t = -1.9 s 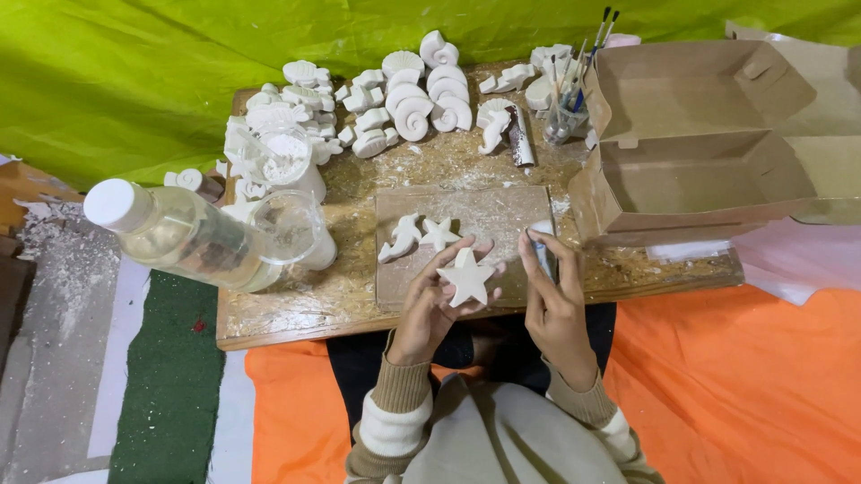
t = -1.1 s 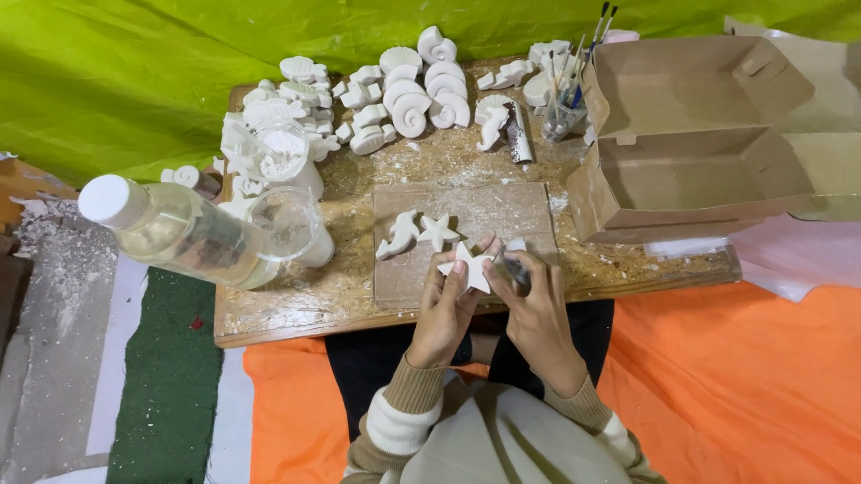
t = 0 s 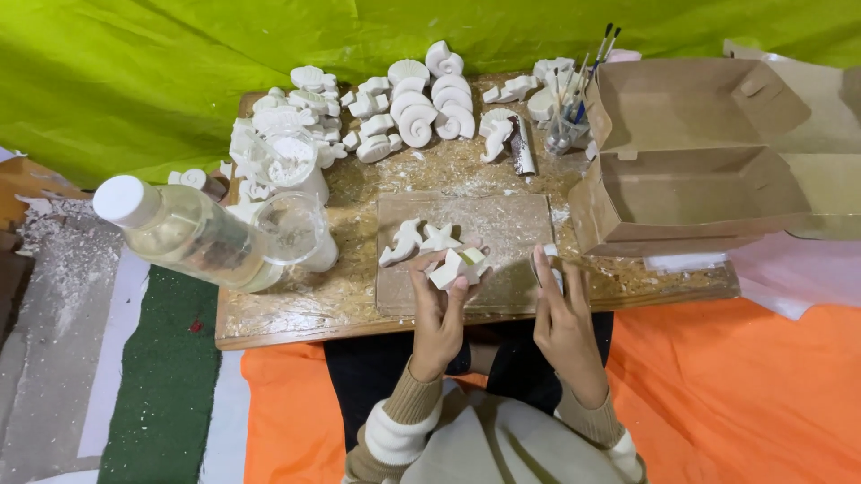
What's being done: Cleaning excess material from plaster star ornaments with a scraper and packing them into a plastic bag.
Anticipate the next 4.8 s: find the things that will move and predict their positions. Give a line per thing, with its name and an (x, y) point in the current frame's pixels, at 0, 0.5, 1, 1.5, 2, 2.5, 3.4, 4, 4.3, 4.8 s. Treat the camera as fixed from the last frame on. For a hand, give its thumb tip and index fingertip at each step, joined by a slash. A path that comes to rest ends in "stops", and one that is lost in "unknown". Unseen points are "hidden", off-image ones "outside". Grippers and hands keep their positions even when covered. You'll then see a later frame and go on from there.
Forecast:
white plaster star: (457, 268) (475, 284) (470, 279) (473, 285) (476, 285) (475, 286) (463, 271) (472, 281) (481, 284) (481, 287)
flattened tube scraper: (549, 269) (514, 287) (519, 280) (518, 288) (514, 291) (516, 285) (547, 276) (516, 292) stops
left hand: (459, 278)/(446, 256) (483, 288)/(469, 283) (475, 292)/(462, 281) (476, 283)/(465, 288) (470, 286)/(476, 294) (467, 287)/(473, 295) (469, 273)/(443, 245) (473, 304)/(467, 284) (477, 290)/(479, 289) (480, 295)/(481, 291)
right hand: (545, 291)/(532, 246) (521, 311)/(483, 275) (522, 310)/(506, 259) (506, 301)/(507, 286) (510, 292)/(491, 285) (510, 290)/(492, 281) (545, 298)/(557, 262) (501, 311)/(501, 300) (507, 296)/(498, 282) (503, 298)/(502, 284)

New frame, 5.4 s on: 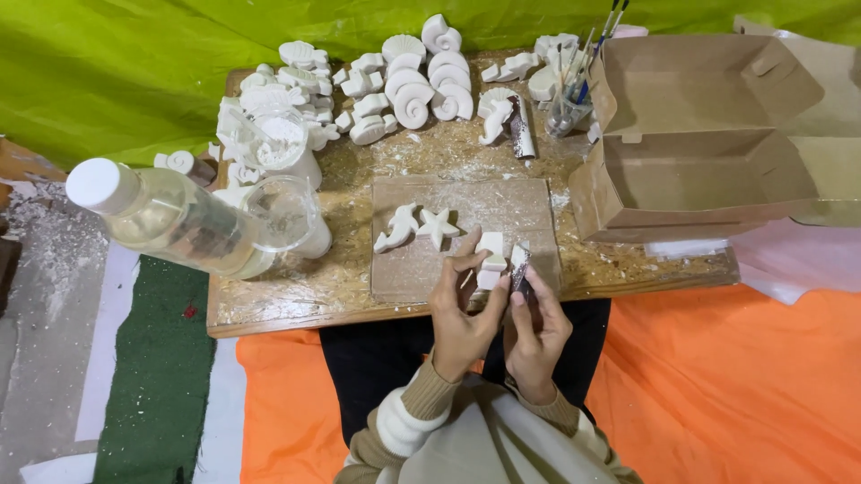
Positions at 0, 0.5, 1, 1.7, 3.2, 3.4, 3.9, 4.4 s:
white plaster star: (490, 261) (486, 273) (494, 278) (494, 280) (502, 285) stops
flattened tube scraper: (521, 273) (519, 273) (521, 272) (521, 271) (539, 256) (544, 261) (536, 269) (558, 253)
left hand: (507, 278)/(487, 260) (502, 289)/(480, 250) (504, 295)/(484, 259) (509, 296)/(491, 265) (510, 299)/(497, 270) (509, 298)/(489, 264) (508, 302)/(488, 261) (511, 306)/(495, 264)
right hand: (513, 299)/(525, 272) (507, 299)/(507, 277) (510, 297)/(508, 275) (517, 299)/(511, 274) (518, 277)/(519, 252) (531, 282)/(543, 251) (516, 293)/(497, 284) (538, 268)/(516, 251)

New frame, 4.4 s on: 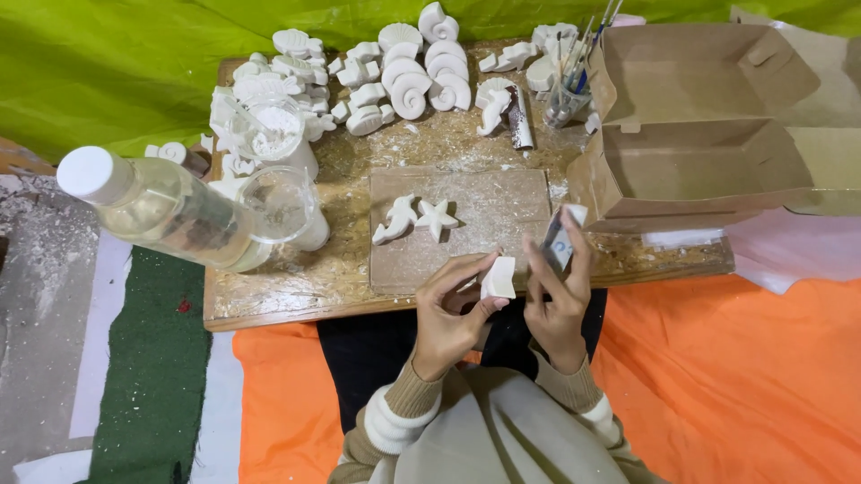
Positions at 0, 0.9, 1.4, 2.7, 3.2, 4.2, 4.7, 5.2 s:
white plaster star: (498, 278) (472, 257) (476, 256) (468, 252) (480, 255) (483, 255) (480, 252) (472, 266)
flattened tube scraper: (560, 242) (541, 269) (547, 267) (534, 280) (519, 279) (517, 282) (516, 285) (548, 283)
left hand: (512, 296)/(495, 253) (451, 255)/(466, 231) (459, 264)/(470, 248) (468, 262)/(468, 226) (483, 267)/(480, 235) (480, 269)/(483, 232) (479, 266)/(480, 230) (462, 258)/(463, 231)
right hand: (539, 258)/(518, 240) (536, 283)/(550, 249) (534, 290)/(558, 259) (517, 295)/(530, 269) (499, 303)/(497, 277) (499, 306)/(497, 281) (501, 310)/(495, 281) (528, 294)/(533, 268)

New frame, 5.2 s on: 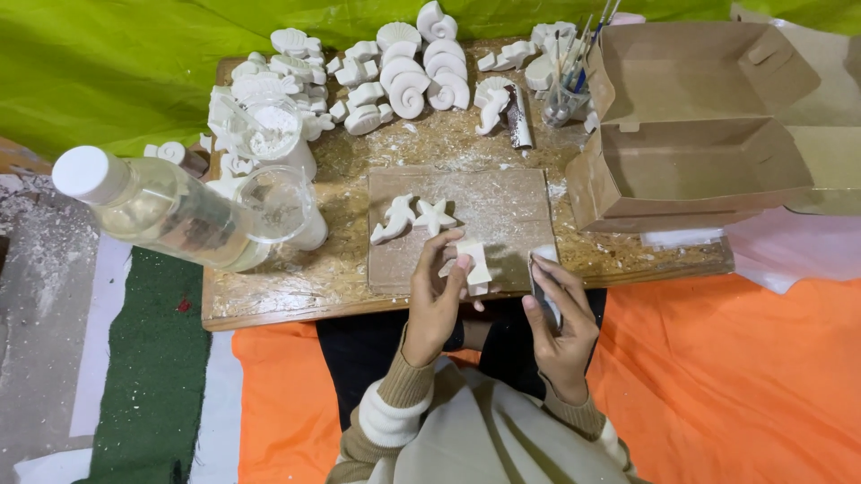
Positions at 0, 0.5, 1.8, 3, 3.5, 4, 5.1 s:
white plaster star: (470, 266) (485, 278) (491, 283) (498, 289) (500, 290) (499, 288) (487, 271)
flattened tube scraper: (545, 282) (522, 275) (536, 259) (538, 279) (547, 273) (539, 279) (524, 300)
left hand: (459, 258)/(460, 231) (479, 265)/(491, 261) (479, 269)/(490, 263) (492, 276)/(501, 273) (492, 277)/(503, 272) (493, 277)/(500, 272) (493, 282)/(488, 252)
right hand: (524, 294)/(529, 268) (507, 287)/(501, 266) (534, 276)/(539, 245) (525, 295)/(527, 271) (534, 291)/(534, 266) (525, 299)/(525, 277) (519, 313)/(512, 285)

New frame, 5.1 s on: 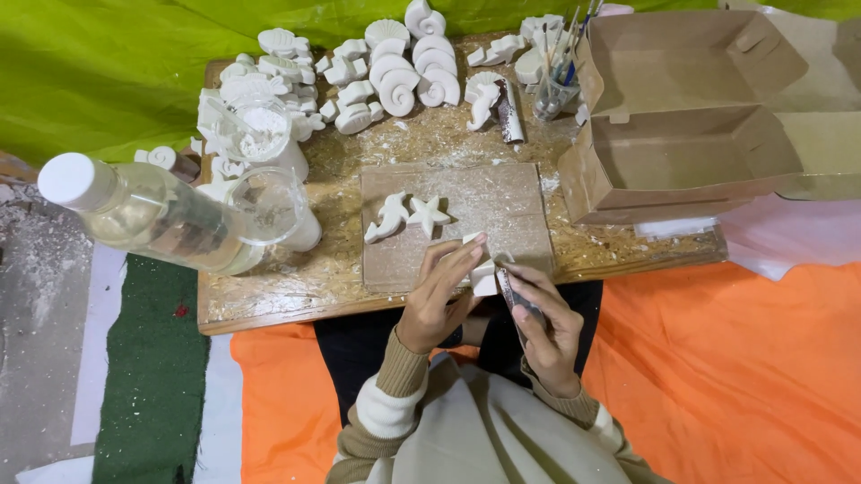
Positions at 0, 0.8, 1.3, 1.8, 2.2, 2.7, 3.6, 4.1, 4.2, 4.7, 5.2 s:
white plaster star: (480, 266) (479, 260) (478, 257) (477, 257) (456, 246) (461, 248) (480, 237) stops
flattened tube scraper: (518, 294) (518, 289) (516, 290) (512, 288) (514, 288) (516, 236) (522, 230) stops
left hand: (487, 277)/(480, 247) (474, 257)/(491, 248) (475, 252)/(489, 244) (465, 250)/(483, 242) (446, 251)/(448, 215) (459, 262)/(414, 210) (473, 262)/(407, 210) (468, 258)/(465, 243) (460, 256)/(460, 244) (461, 254)/(453, 239) (447, 247)/(456, 249)
right hand: (513, 307)/(506, 279) (505, 299)/(496, 274) (509, 300)/(498, 277) (506, 302)/(492, 281) (506, 297)/(490, 277) (503, 262)/(483, 248) (491, 240)/(492, 218) (495, 241)/(491, 226) (497, 241)/(493, 225) (500, 241)/(503, 234) (506, 237)/(508, 238)

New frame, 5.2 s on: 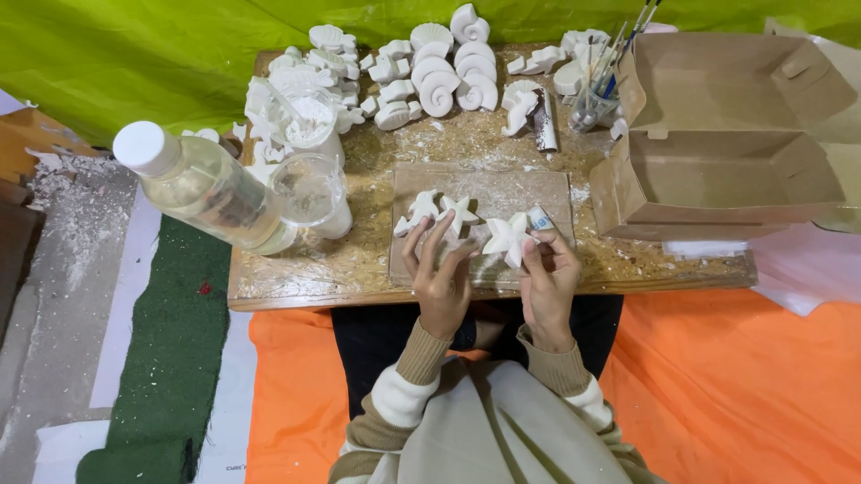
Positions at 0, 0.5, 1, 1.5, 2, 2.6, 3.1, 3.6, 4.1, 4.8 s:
white plaster star: (509, 238) (510, 243) (522, 235) (524, 240) (469, 251) (435, 243) (441, 238) stops
open brown cardboard box: (725, 181) (725, 181) (725, 181) (725, 181) (725, 181) (725, 181) (725, 181) (725, 181) (738, 166) (727, 158)
small clear plastic bag: (705, 247) (705, 247) (705, 247) (705, 247) (705, 247) (705, 247) (705, 247) (705, 247) (705, 247) (705, 227)
left hand: (472, 244)/(480, 246) (513, 257)/(506, 258) (516, 259)/(514, 245) (511, 260)/(463, 217) (456, 264)/(457, 235) (426, 264)/(422, 236) (438, 265)/(418, 231) (453, 261)/(460, 268) (635, 246)/(628, 158) (644, 212)/(627, 99)
right hand: (530, 239)/(531, 241) (537, 247)/(533, 252) (533, 244)/(541, 252) (518, 251)/(541, 265) (464, 267)/(483, 228) (433, 259)/(443, 233) (469, 243)/(476, 230) (718, 254)/(751, 240) (790, 252)/(805, 243) (685, 230)/(691, 225)

